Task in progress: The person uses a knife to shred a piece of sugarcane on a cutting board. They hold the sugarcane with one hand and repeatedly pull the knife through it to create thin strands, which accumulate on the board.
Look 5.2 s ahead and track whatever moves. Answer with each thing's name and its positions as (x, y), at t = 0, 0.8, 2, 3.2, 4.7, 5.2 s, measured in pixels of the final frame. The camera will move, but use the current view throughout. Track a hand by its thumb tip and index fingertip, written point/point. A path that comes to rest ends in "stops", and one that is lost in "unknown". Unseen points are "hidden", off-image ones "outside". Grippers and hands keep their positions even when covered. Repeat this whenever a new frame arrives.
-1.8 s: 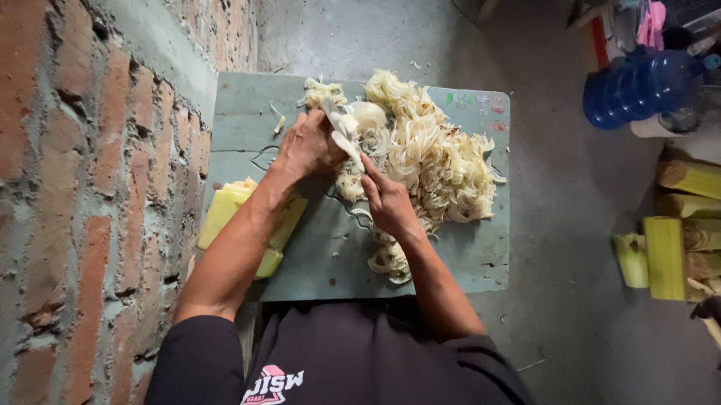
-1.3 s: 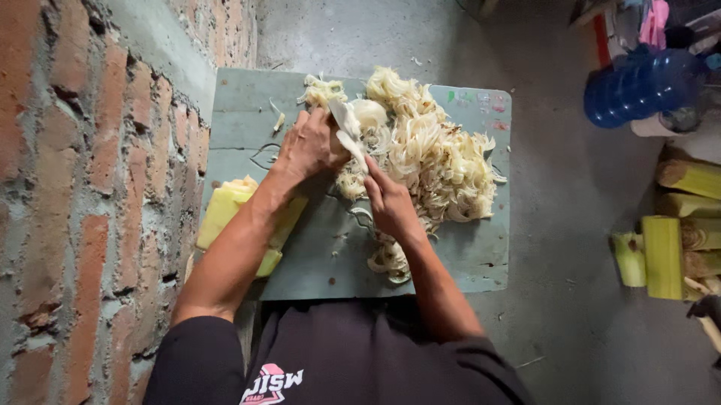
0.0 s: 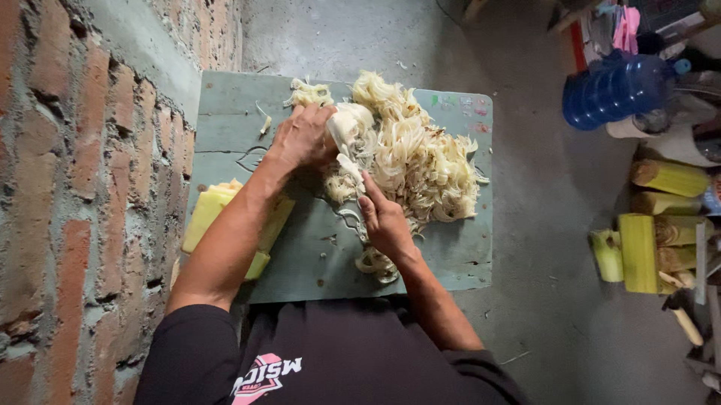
kitchen knife: (351, 164) (343, 140) (357, 159) (348, 165) (350, 151) (350, 145)
pale peeled stalk piece: (338, 129) (335, 133) (341, 145) (338, 132) (336, 135) (336, 139)
left hand: (336, 141)/(335, 108) (344, 143)/(333, 115) (348, 162)/(338, 128) (338, 147)/(334, 117) (341, 155)/(330, 126) (338, 156)/(331, 122)
right hand: (363, 201)/(367, 173) (351, 174)/(356, 145) (369, 195)/(371, 174) (359, 197)/(362, 169) (363, 187)/(365, 165) (362, 175)/(363, 153)

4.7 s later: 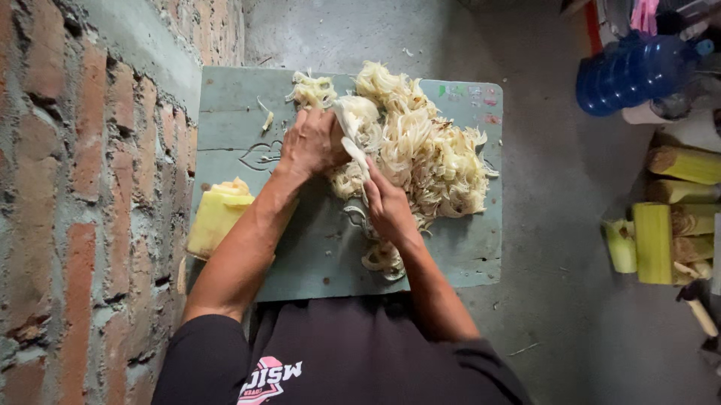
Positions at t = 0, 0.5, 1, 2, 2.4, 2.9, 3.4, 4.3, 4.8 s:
kitchen knife: (354, 146) (354, 141) (363, 130) (350, 159) (350, 150) (345, 128) (348, 124) (365, 148) (355, 162)
left hand: (345, 150)/(333, 120) (342, 151)/(334, 116) (348, 155)/(335, 114) (330, 129)/(331, 113) (334, 138)/(332, 114) (334, 143)/(325, 130) (334, 145)/(324, 124) (342, 135)/(331, 105) (337, 137)/(329, 104)
right hand: (368, 183)/(369, 161) (367, 171)/(367, 148) (369, 153)/(359, 157) (361, 194)/(365, 167) (361, 187)/(366, 161) (358, 164)/(361, 141) (362, 157)/(362, 135) (377, 184)/(378, 162) (370, 203)/(371, 178)

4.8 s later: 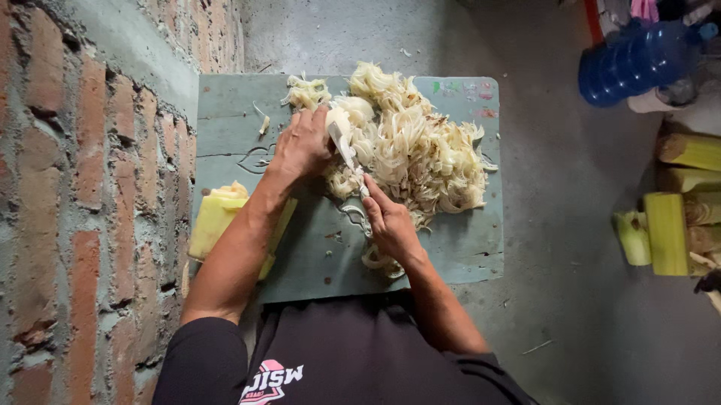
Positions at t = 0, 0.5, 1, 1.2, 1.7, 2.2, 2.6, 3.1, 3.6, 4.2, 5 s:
kitchen knife: (350, 161) (342, 137) (343, 132) (343, 127) (351, 124) (345, 159) (346, 157) (343, 144) (340, 128) (353, 130) (342, 155)
left hand: (332, 137)/(323, 105) (333, 143)/(323, 113) (332, 138)/(322, 115) (333, 134)/(320, 119) (335, 136)/(323, 108) (333, 134)/(321, 116) (333, 139)/(323, 112) (336, 139)/(323, 114) (333, 140)/(318, 126) (334, 138)/(322, 111) (333, 144)/(322, 114)
right hand: (367, 201)/(367, 176) (356, 171)/(356, 148) (357, 166)/(357, 143) (358, 161)/(356, 140) (360, 144)/(354, 131) (362, 194)/(362, 167) (363, 194)/(362, 169) (360, 181)/(359, 158) (355, 161)/(354, 139) (366, 159)/(360, 143) (359, 192)/(358, 167)

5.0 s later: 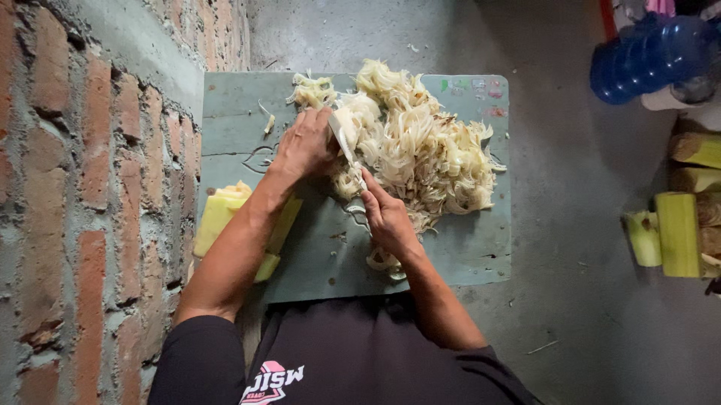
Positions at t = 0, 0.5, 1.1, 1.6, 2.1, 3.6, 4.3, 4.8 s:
kitchen knife: (348, 155) (346, 144) (343, 133) (345, 133) (351, 140) (349, 161) (346, 128) (349, 155)
left hand: (339, 143)/(328, 112) (342, 139)/(330, 115) (344, 158)/(328, 124) (335, 160)/(323, 136) (336, 162)/(324, 120) (337, 144)/(327, 114) (334, 157)/(326, 124) (339, 154)/(328, 123)
right hand: (364, 193)/(364, 167) (365, 187)/(364, 163) (357, 170)/(359, 147) (359, 169)/(361, 147) (366, 176)/(366, 155) (365, 198)/(366, 173) (366, 169)/(366, 150) (365, 196)/(366, 169)

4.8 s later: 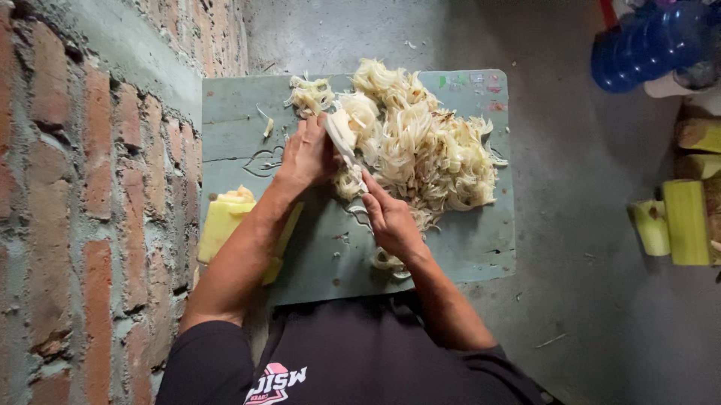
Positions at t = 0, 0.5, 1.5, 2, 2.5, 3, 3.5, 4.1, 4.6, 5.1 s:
kitchen knife: (348, 156) (342, 151) (351, 149) (350, 140) (346, 130) (355, 131) (351, 155) (339, 123) (357, 126) (349, 156)
left hand: (338, 156)/(326, 125) (341, 148)/(326, 122) (338, 156)/(327, 123) (336, 163)/(323, 122) (336, 159)/(324, 126) (339, 161)/(327, 123) (338, 159)/(327, 109) (332, 157)/(326, 131) (328, 141)/(328, 121) (340, 150)/(331, 118)
right hand: (366, 197)/(365, 169) (361, 193)/(362, 167) (366, 186)/(367, 162) (366, 176)/(365, 155) (361, 161)/(360, 141) (367, 156)/(362, 140) (372, 204)/(370, 174) (354, 162)/(354, 134) (368, 160)/(363, 142) (368, 203)/(368, 173)

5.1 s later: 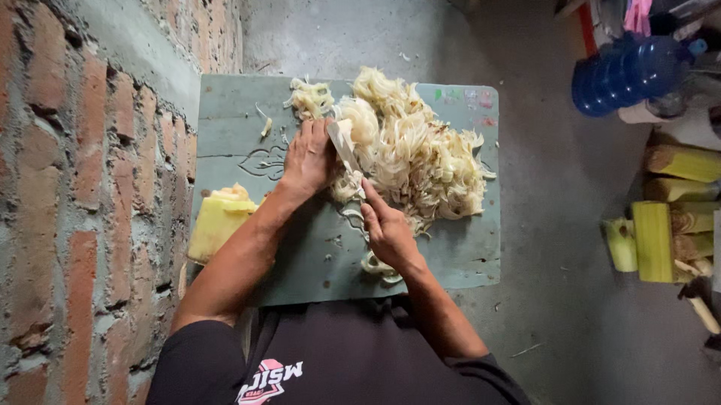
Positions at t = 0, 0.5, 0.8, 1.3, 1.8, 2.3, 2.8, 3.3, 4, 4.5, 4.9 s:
kitchen knife: (348, 161) (358, 145) (346, 161) (340, 139) (343, 140) (350, 147) (363, 165) (346, 166) (345, 162) (349, 159) (343, 138)
left hand: (338, 154)/(331, 123) (328, 161)/(330, 128) (340, 161)/(331, 124) (339, 157)/(332, 127) (323, 159)/(328, 133) (327, 152)/(328, 126) (327, 153)/(327, 127) (336, 154)/(330, 125) (332, 154)/(330, 124) (335, 152)/(328, 133) (324, 158)/(324, 141)
right hand: (364, 208)/(365, 178) (366, 169)/(362, 146) (364, 203)/(362, 174) (354, 180)/(355, 152) (356, 178)/(359, 151) (363, 186)/(365, 160) (372, 194)/(371, 172) (366, 213)/(365, 184) (360, 207)/(361, 176) (363, 203)/(365, 177) (356, 172)/(358, 146)

